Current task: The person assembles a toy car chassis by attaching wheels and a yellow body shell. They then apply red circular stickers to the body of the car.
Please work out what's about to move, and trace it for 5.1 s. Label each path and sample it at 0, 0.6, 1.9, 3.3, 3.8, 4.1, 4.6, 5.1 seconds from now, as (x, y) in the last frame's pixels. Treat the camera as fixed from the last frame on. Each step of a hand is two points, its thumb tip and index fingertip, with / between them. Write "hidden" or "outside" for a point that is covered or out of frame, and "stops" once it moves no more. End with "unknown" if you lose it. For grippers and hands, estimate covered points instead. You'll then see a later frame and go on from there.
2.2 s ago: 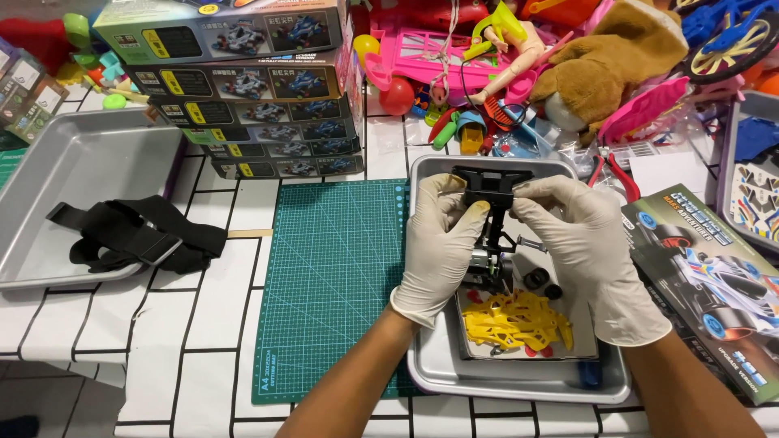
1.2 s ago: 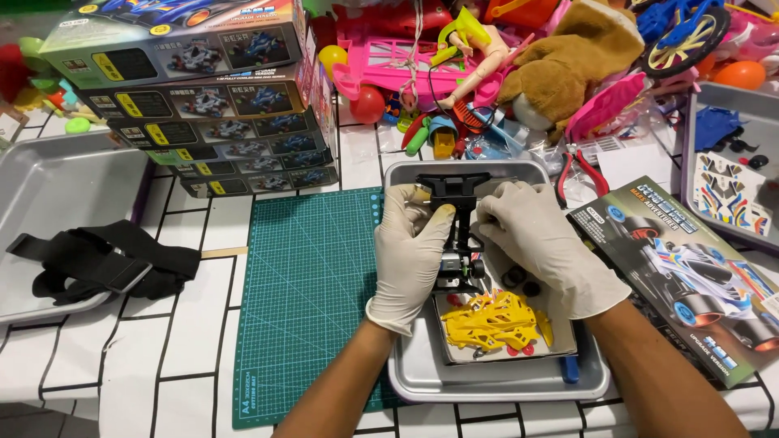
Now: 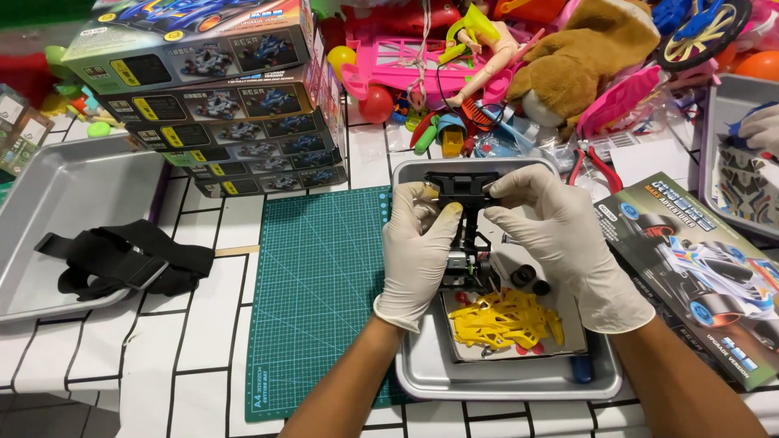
black toy car chassis: (467, 226) (466, 225) (467, 232) (496, 240) (417, 166) (403, 155) (408, 151) (426, 160)
small black wheel hub: (489, 191) (492, 199) (488, 201) hidden hidden hidden hidden (397, 198)
small black wheel hub: (540, 287) (540, 287) (540, 287) (540, 287) (540, 287) (532, 285) (526, 242) (469, 199)
left hand: (453, 206)/(433, 198) (450, 203)/(430, 196) (456, 203)/(432, 203) (470, 235)/(462, 192) (403, 188)/(382, 170) (392, 183)/(366, 172) (397, 181)/(377, 170) (431, 188)/(412, 162)
right hand: (481, 211)/(496, 187) (480, 206)/(490, 184) (486, 203)/(489, 184) (505, 208)/(503, 188) (529, 265)/(541, 268) (548, 290)/(543, 283) (528, 255)/(519, 240) (469, 208)/(467, 181)

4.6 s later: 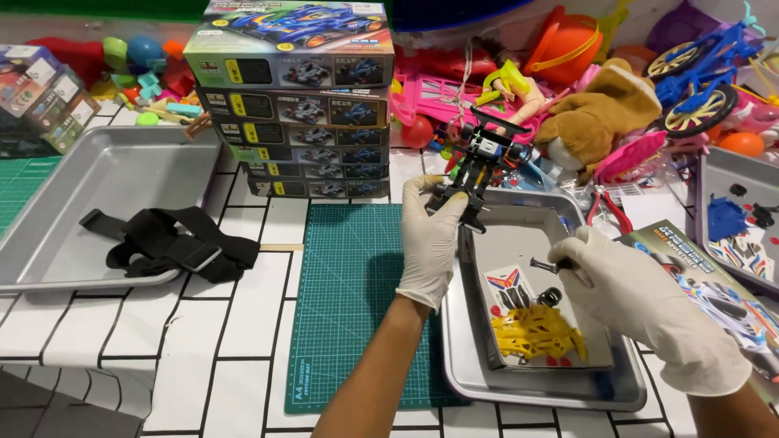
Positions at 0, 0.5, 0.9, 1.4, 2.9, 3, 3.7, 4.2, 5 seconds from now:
black toy car chassis: (476, 170) (484, 182) (491, 185) (491, 185) (463, 173) (470, 178) (494, 186) stops
small black wheel hub: hidden (453, 212) (461, 216) (461, 215) hidden hidden (473, 228) stops
small black wheel hub: (566, 263) (520, 219) (522, 220) (517, 222) (504, 197) (507, 204) (526, 219) hidden hidden
black rubber tire: (547, 299) (547, 299) (547, 299) (547, 299) (538, 279) (531, 281) (525, 222) (522, 220) (519, 226)
left hand: (462, 195)/(444, 184) (488, 205)/(468, 182) (492, 212)/(471, 186) (488, 212)/(469, 187) (477, 208)/(459, 185) (494, 210)/(477, 187) (511, 232)/(501, 193) (509, 226)/(497, 191) (503, 231)/(498, 189)
right hand: (568, 274)/(557, 262) (519, 227)/(518, 203) (521, 224)/(520, 201) (517, 225)/(514, 204) (534, 294)/(551, 283) (520, 291)/(546, 280) (523, 225)/(531, 203) (521, 228)/(522, 196) (519, 229)/(523, 207)

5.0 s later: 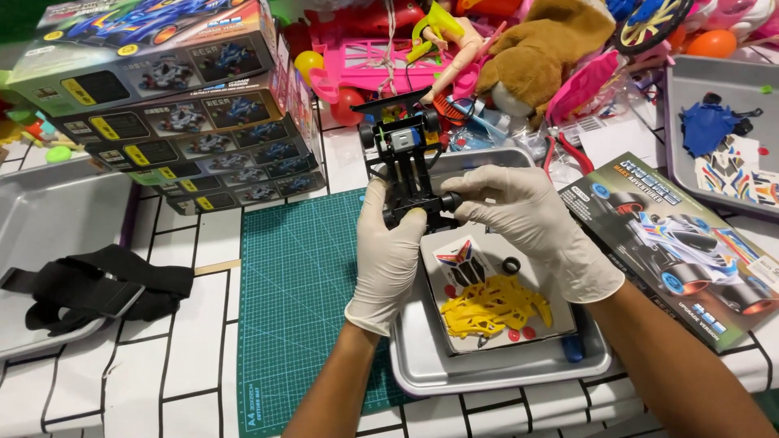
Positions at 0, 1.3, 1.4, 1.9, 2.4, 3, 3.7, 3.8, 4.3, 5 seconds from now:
black toy car chassis: (409, 165) (411, 171) (413, 170) (412, 169) (413, 175) (395, 167) (475, 252) (468, 255) (445, 233) (443, 233)
small black wheel hub: (389, 218) (394, 219) (396, 220) (395, 217) hidden hidden hidden hidden (465, 194) hidden
black rubber tire: (450, 201) (445, 204) (447, 205) (449, 203) (447, 197) (434, 177) (419, 194) (417, 196) (406, 209) (400, 204)
black rubber tire: (511, 265) (511, 265) (511, 265) (511, 265) (505, 268) (452, 209) (486, 195) (473, 202) (471, 191) (464, 188)
left hand: (424, 214)/(411, 168) (427, 214)/(421, 185) (427, 212)/(420, 181) (433, 211)/(420, 175) (448, 209)/(424, 181) (427, 187)/(414, 168) (449, 213)/(459, 192) (470, 222)/(467, 198) (444, 191)/(428, 178) (438, 187)/(421, 179)
right hand: (445, 208)/(447, 181) (446, 207)/(446, 185) (447, 209)/(446, 185) (476, 185)/(458, 156) (513, 273)/(505, 258) (458, 206)/(449, 193) (490, 189)/(484, 198) (478, 197)/(469, 188) (467, 194)/(467, 169) (461, 199)/(464, 161)

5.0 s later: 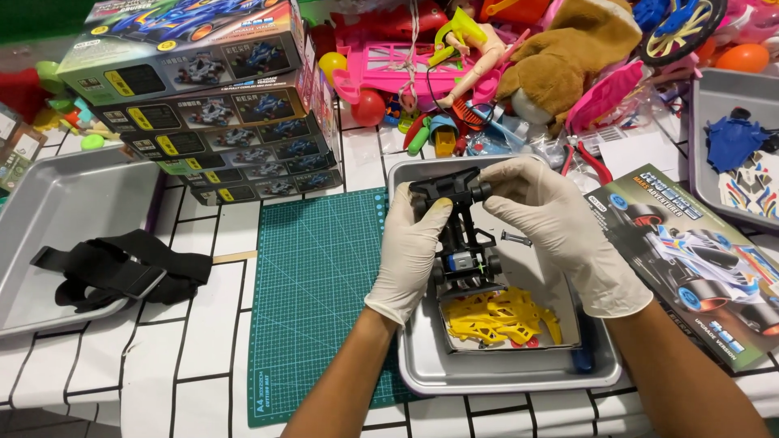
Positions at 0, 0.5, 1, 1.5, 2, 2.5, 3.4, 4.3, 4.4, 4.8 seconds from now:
black toy car chassis: (459, 235) (453, 235) (452, 237) (461, 236) (460, 242) (463, 241) (446, 237) (477, 217) (475, 217) (479, 224)
black rubber tire: (419, 203) hidden hidden hidden hidden hidden hidden (444, 184) (443, 184) (461, 190)
black rubber tire: (482, 191) (474, 192) (474, 199) (483, 190) (473, 197) (470, 199) (459, 201) (498, 177) (501, 177) (500, 188)
left hand: (456, 189)/(440, 181) (449, 194)/(436, 180) (431, 194)/(415, 178) (466, 199)/(444, 188) (463, 208)/(446, 209) (457, 208)/(451, 222) (430, 191)/(428, 195) (479, 217)/(477, 199) (471, 216)/(471, 201) (478, 231)/(481, 218)
right hand: (478, 202)/(483, 165) (471, 203)/(475, 171) (467, 208)/(474, 182) (472, 204)/(492, 168) (465, 210)/(475, 182) (471, 210)/(475, 189) (482, 204)/(481, 164) (498, 182)/(511, 138) (497, 183)/(524, 123) (492, 198)/(489, 169)

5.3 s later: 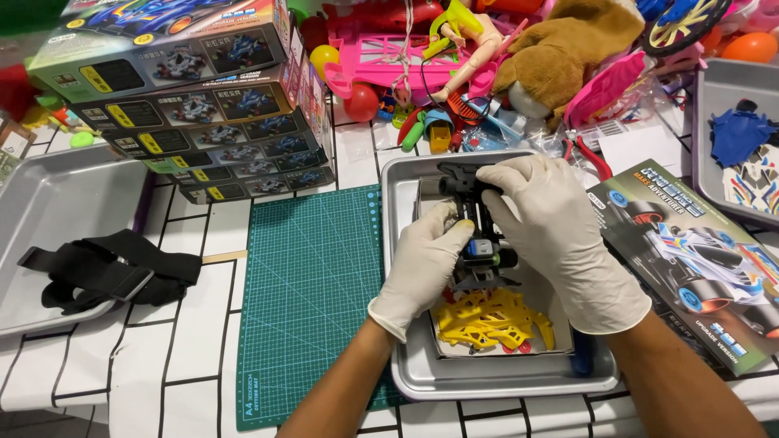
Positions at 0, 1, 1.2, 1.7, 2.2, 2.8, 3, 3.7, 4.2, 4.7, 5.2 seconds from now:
black toy car chassis: (476, 224) (423, 188) (429, 194) (417, 191) (439, 199) (463, 217) (466, 219) (461, 214) stops
black rubber tire: (446, 186) (387, 164) (394, 165) (380, 164) (405, 168) (433, 185) (436, 185) (429, 184) stops
black rubber tire: (475, 173) (438, 149) (447, 154) (432, 147) (458, 161) hidden hidden hidden (484, 175) (483, 173) (480, 171)
small black plastic bar: hidden (495, 228) (493, 238) (485, 226) (506, 179) (464, 200) (467, 201) hidden hidden hidden hidden
left hand: (469, 222)/(469, 203) (409, 201)/(403, 182) (411, 192)/(407, 178) (393, 185)/(406, 182) (420, 197)/(416, 177) (459, 228)/(464, 193) (459, 227)/(463, 196) (446, 203)/(454, 198) (454, 198)/(457, 195) (453, 200)/(454, 191) (448, 207)/(447, 198)
right hand: (492, 192)/(480, 172) (498, 235)/(496, 230) (486, 226)/(485, 217) (490, 232)/(487, 220) (521, 180)/(506, 167) (481, 205)/(465, 195) (479, 202)/(470, 190) (482, 205)/(469, 179) (475, 201)/(488, 192) (473, 197)/(482, 190) (479, 191)/(489, 180)

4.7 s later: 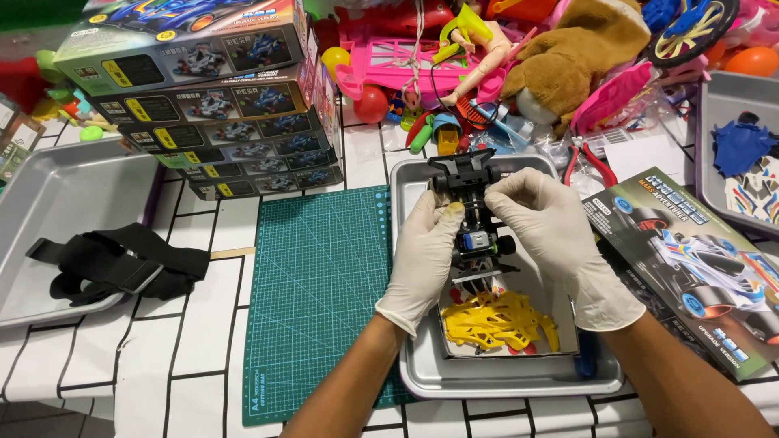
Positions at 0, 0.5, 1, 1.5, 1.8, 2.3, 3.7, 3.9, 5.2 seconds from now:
black toy car chassis: (470, 215) (467, 213) (464, 214) (440, 195) (445, 193) (402, 180) (446, 200) (446, 200) (415, 196)
yellow car body shell: (492, 321) (492, 321) (492, 321) (492, 321) (493, 322) (508, 308) (463, 182) (460, 182) (419, 182)
black rubber tire: (438, 184) (434, 184) (433, 183) (416, 155) (419, 156) (357, 173) (424, 188) (426, 188) (379, 173)
black rubber tire: (493, 174) (490, 172) (489, 176) (463, 166) (468, 162) (388, 136) hidden hidden hidden
left hand: (463, 200)/(464, 192) (458, 208)/(456, 198) (466, 198)/(462, 186) (420, 192)/(412, 186) (424, 196)/(413, 180) (399, 194)/(388, 192) (451, 207)/(451, 177) (457, 206)/(453, 173) (438, 194)/(431, 183)
right hand: (483, 197)/(492, 191) (488, 192)/(499, 181) (488, 193)/(498, 187) (498, 315)/(485, 280) (510, 310)/(509, 289) (519, 339)/(497, 289) (469, 213)/(463, 155) (466, 217)/(464, 155) (465, 208)/(463, 166)

